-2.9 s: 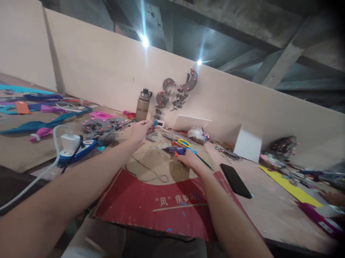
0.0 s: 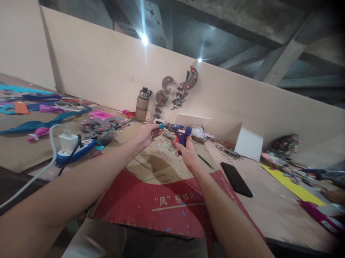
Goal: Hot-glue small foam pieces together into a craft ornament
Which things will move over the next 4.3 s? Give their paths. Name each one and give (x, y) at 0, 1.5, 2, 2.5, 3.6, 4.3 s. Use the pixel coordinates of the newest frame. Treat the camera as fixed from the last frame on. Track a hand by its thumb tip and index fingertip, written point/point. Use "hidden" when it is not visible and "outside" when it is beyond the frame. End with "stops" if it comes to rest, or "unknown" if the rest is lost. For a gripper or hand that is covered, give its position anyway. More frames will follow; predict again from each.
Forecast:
blue hot glue gun: (181, 133) (181, 133) (181, 133) (180, 144) (175, 152) (175, 152)
small teal foam piece: (161, 126) (161, 127) (161, 128) (156, 125) (174, 138) (175, 139)
left hand: (160, 126)/(159, 126) (159, 127)/(159, 126) (159, 127)/(159, 126) (155, 124)/(155, 126) (174, 137)/(174, 138) (175, 139)/(175, 140)
right hand: (177, 143)/(178, 137) (176, 143)/(179, 138) (177, 143)/(179, 139) (175, 150)/(177, 150) (177, 137)/(179, 137) (177, 138)/(177, 139)

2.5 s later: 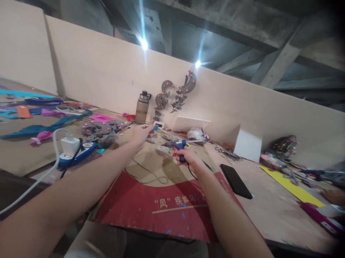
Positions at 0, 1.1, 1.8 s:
blue hot glue gun: (179, 146) (175, 155) (175, 155)
small teal foam piece: (156, 128) (173, 140) (174, 142)
left hand: (155, 127)/(155, 129) (173, 140)/(173, 141) (175, 142)/(175, 143)
right hand: (174, 153)/(176, 152) (177, 140)/(178, 139) (177, 141)/(176, 142)

